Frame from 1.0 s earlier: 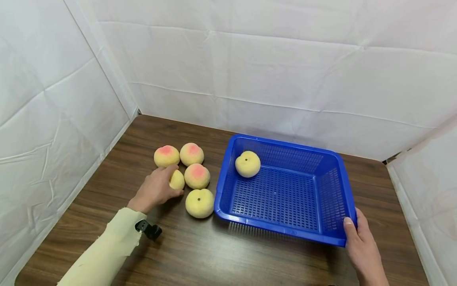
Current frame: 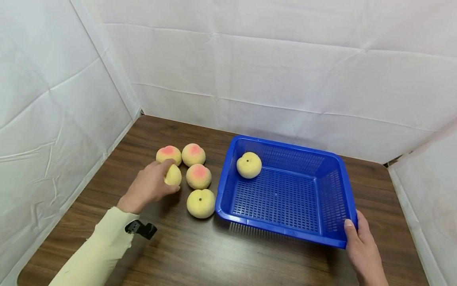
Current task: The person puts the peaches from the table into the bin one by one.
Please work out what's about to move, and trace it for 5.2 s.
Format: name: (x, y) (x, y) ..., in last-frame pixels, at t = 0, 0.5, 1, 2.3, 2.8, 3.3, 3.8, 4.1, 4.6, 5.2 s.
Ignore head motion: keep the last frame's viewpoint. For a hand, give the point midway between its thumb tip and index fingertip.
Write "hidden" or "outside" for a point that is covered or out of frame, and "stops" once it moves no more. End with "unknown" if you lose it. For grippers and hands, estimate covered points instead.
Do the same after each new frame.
yellow peach: (170, 176) (168, 174) (168, 174) (176, 174) (181, 174) (187, 174) (194, 173) (200, 174) (209, 174) (224, 174)
left hand: (180, 173) (178, 172) (179, 172) (187, 172) (191, 170) (196, 170) (204, 171) (208, 171) (218, 171) (233, 172)

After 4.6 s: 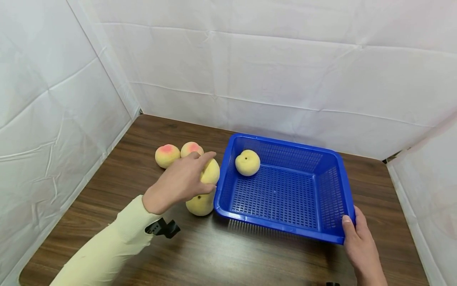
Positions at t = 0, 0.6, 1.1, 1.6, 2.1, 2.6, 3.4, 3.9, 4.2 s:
yellow peach: (207, 172) (223, 172) (230, 172) (239, 173) (252, 176) (270, 181) (289, 189) (284, 182) (284, 178)
left hand: (216, 169) (231, 170) (237, 170) (246, 171) (259, 174) (275, 182) (291, 191) (289, 183) (288, 180)

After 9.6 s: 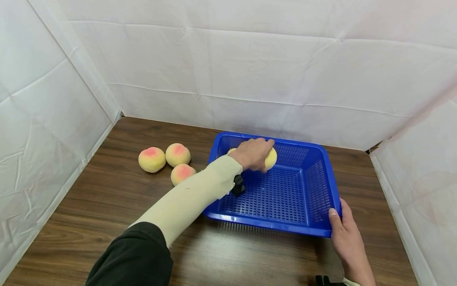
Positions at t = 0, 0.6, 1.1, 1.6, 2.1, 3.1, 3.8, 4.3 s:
yellow peach: (266, 157) (265, 161) (264, 163) (264, 166) stops

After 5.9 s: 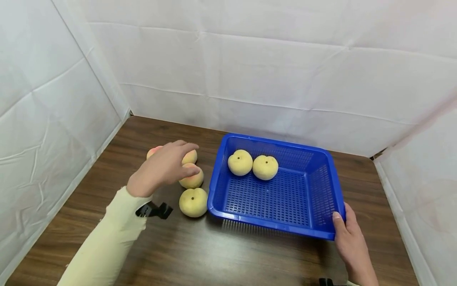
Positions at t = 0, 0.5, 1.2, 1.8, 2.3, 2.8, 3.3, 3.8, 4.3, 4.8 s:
yellow peach: (193, 203) (193, 203) (195, 205) (195, 205) (195, 205) (190, 203) (189, 198) (192, 193) (207, 192) (221, 189)
left hand: (199, 161) (204, 195) (207, 202) (207, 199) (206, 200) (202, 198) (199, 194) (204, 189) (217, 188) (230, 187)

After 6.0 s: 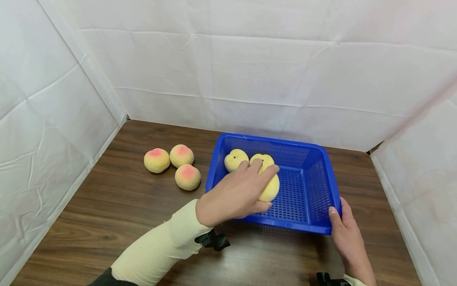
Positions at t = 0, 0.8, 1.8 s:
yellow peach: (264, 186) (298, 174) (321, 158)
left hand: (273, 186) (306, 178) (328, 164)

